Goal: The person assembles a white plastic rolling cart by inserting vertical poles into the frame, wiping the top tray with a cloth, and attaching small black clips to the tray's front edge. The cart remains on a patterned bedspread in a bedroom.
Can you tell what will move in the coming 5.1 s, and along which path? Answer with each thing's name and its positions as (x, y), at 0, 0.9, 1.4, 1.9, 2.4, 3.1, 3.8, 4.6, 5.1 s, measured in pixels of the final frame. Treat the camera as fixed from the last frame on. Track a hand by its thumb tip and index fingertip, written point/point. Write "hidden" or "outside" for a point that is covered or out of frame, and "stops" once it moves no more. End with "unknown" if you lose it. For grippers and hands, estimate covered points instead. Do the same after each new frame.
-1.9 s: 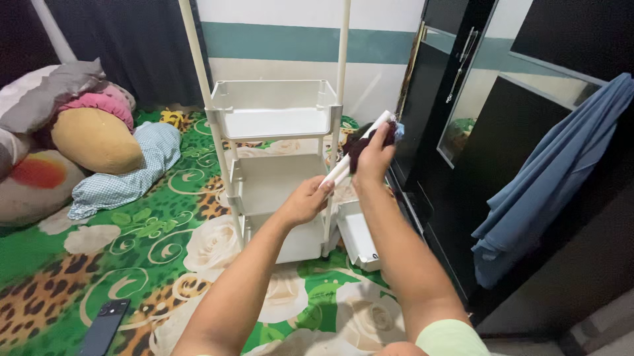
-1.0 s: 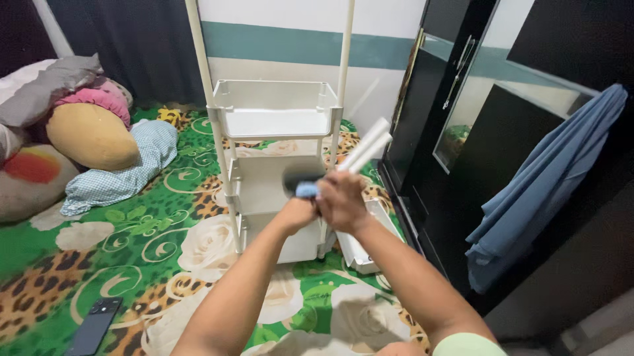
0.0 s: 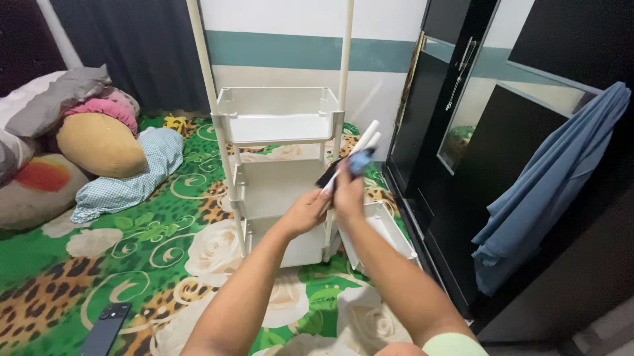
blue and dark cloth: (353, 165) (378, 164) (390, 161) (358, 165) (340, 171) (371, 169) (365, 177) (355, 189) (350, 173)
white plastic pole: (349, 159) (351, 181) (354, 169) (342, 192) (342, 174) (324, 190) (368, 163) (364, 158) (373, 161)
white plastic pole: (355, 164) (358, 183) (359, 173) (346, 197) (346, 177) (326, 196) (372, 169) (367, 160) (376, 166)
left hand: (329, 192)/(331, 207) (325, 194)/(338, 208) (334, 200)/(339, 204) (330, 213)/(338, 217) (335, 221)/(331, 224) (316, 209)/(314, 197) (334, 207)/(336, 194) (335, 194)/(330, 192) (337, 199)/(332, 194)
right hand: (350, 158)/(347, 158) (379, 155)/(374, 155) (389, 154)/(391, 151) (355, 176)/(353, 161) (332, 173)/(330, 176) (345, 184)/(342, 183) (358, 167)/(347, 171) (352, 180)/(333, 176) (364, 153)/(355, 160)

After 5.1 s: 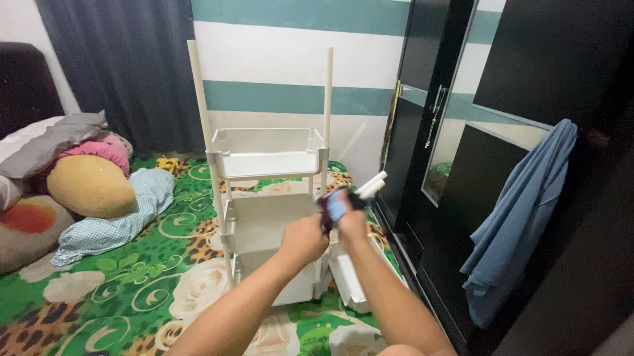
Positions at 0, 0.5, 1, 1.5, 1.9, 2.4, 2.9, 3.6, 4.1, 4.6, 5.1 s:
blue and dark cloth: (337, 206) (369, 187) (339, 206) (359, 192) (327, 217) (336, 207) (326, 210) (338, 218) (324, 223) (350, 212) (354, 211)
white plastic pole: (357, 194) (341, 212) (357, 196) (336, 215) (349, 197) (346, 200) (338, 192) (329, 197) (335, 200) (363, 199) (367, 198)
white plastic pole: (360, 199) (343, 217) (361, 200) (339, 220) (354, 200) (350, 204) (344, 195) (333, 200) (341, 203) (367, 203) (371, 202)
left hand: (324, 231)/(320, 226) (325, 233)/(319, 228) (325, 230)/(322, 224) (331, 235)/(325, 228) (331, 239)/(333, 232) (327, 239)/(321, 243) (324, 230)/(323, 240) (320, 224)/(321, 231) (313, 233)/(319, 244) (314, 201)/(301, 184) (324, 168)/(300, 169)
right hand: (348, 187)/(340, 194) (377, 183)/(365, 188) (359, 188)/(353, 194) (372, 184)/(357, 193) (336, 200)/(329, 205) (343, 200)/(332, 210) (336, 200)/(326, 208) (342, 206)/(338, 202) (334, 204)/(326, 209) (353, 198)/(348, 206) (359, 196)/(357, 201)

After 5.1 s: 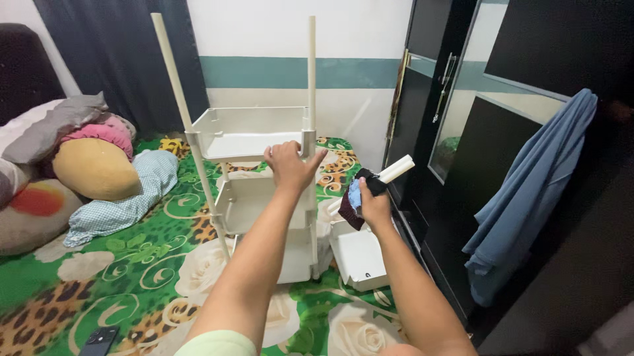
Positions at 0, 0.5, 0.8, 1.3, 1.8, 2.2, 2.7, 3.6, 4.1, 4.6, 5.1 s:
white rolling cart: (260, 192) (281, 196) (281, 192) (261, 197) (272, 198) (277, 209) stops
blue and dark cloth: (357, 196) (352, 195) (349, 195) (342, 181) (327, 181) (307, 185) (302, 185) (317, 106) (301, 109) (293, 117) (290, 130)
white plastic pole: (371, 182) (364, 180) (360, 181) (352, 164) (331, 162) (309, 161) (301, 163) (146, 56) (179, 66) (197, 88) (200, 96)
white plastic pole: (374, 186) (368, 184) (365, 185) (357, 168) (338, 165) (317, 164) (310, 164) (337, 94) (323, 85) (314, 89) (304, 98)
left hand: (324, 152)/(299, 153) (253, 149)/(245, 149) (241, 130)/(239, 144) (199, 128)/(175, 119) (270, 138)/(256, 147) (264, 142)/(260, 142) (239, 135)/(226, 146) (169, 83)/(184, 80) (199, 82)/(213, 95) (211, 97)/(213, 127) (215, 92)/(216, 117)
right hand: (361, 180)/(360, 185) (356, 181)/(353, 188) (353, 180)/(350, 182) (341, 166)/(341, 170) (321, 164)/(323, 174) (299, 169)/(303, 174) (292, 170)/(294, 174) (325, 87)/(317, 89) (303, 86)/(303, 96) (290, 93)/(288, 102) (283, 111)/(290, 120)

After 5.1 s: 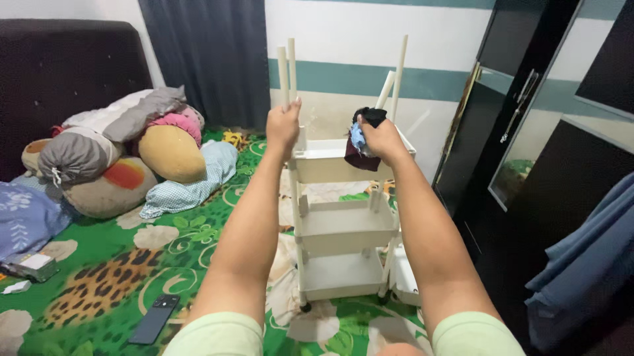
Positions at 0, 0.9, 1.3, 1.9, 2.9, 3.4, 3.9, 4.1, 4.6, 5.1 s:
white rolling cart: (346, 216) (346, 216) (346, 216) (354, 217) (353, 218) (351, 218) (331, 207) stops
blue and dark cloth: (362, 138) (434, 160) (426, 197) (447, 148) (421, 150) (420, 152) (465, 256) (465, 290) (462, 310) (525, 296)
white plastic pole: (378, 109) (398, 114) (449, 131) (459, 94) (440, 95) (436, 102) (421, 100) stops
white plastic tray: (405, 273) (405, 273) (405, 273) (405, 273) (405, 273) (405, 273) (405, 273) (405, 273) (495, 252) (515, 234)
left hand: (299, 98)/(295, 120) (362, 151)/(361, 156) (408, 171)/(399, 168) (385, 159)/(373, 161) (389, 165)/(376, 165) (386, 165)/(374, 161) (445, 234)/(445, 223) (435, 243)/(429, 234) (436, 241)/(432, 234) (431, 223)/(412, 219)
right hand: (358, 120)/(363, 129) (447, 160)/(475, 131) (426, 149)/(416, 150) (439, 116)/(444, 122) (429, 104)/(432, 119) (428, 114)/(429, 120) (455, 226)/(460, 228) (455, 269)/(467, 270) (463, 284)/(465, 283) (503, 260)/(504, 262)

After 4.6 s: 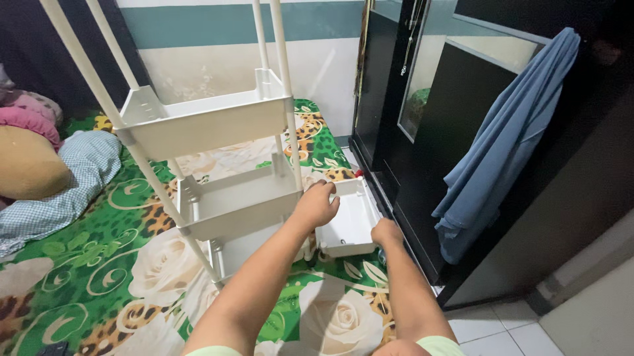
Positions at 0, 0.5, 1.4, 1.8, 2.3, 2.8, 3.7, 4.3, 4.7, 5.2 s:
blue and dark cloth: (381, 253) (426, 228) (362, 156) (363, 104) (355, 12) outside outside outside outside outside
white plastic tray: (349, 218) (360, 179) (380, 147) (388, 119) (408, 63) (418, 15) outside outside outside outside
left hand: (337, 199)/(333, 192) (335, 179)/(318, 178) (339, 143)/(342, 142) (344, 109)/(346, 109) (348, 37)/(351, 48) outside outside outside outside outside
right hand: (379, 229)/(382, 227) (405, 200)/(408, 201) (360, 151)/(357, 137) (356, 102)/(360, 90) (354, 28)/(358, 12) outside outside outside outside outside

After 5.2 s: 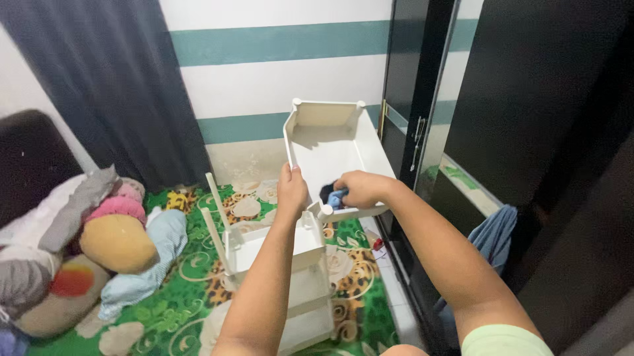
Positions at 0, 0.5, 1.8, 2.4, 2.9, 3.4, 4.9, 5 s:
blue and dark cloth: (335, 196) (309, 194) (354, 163) (372, 133) (265, 186) (278, 172) (311, 202) (311, 195)
white plastic tray: (334, 160) (317, 153) (286, 147) (307, 176) (308, 172) (301, 169) (273, 165) (272, 164)
left hand: (294, 165)/(297, 161) (280, 167)/(273, 149) (270, 179)/(236, 166) (251, 177)/(249, 164) (252, 176)/(247, 170) (246, 176)/(242, 170) (222, 167)/(218, 159) (219, 165)/(222, 154)
right hand: (342, 204)/(335, 197) (317, 200)/(318, 189) (319, 172)/(337, 160) (358, 157)/(360, 145) (271, 190)/(267, 178) (285, 177)/(278, 167) (297, 191)/(298, 185) (299, 182)/(299, 175)

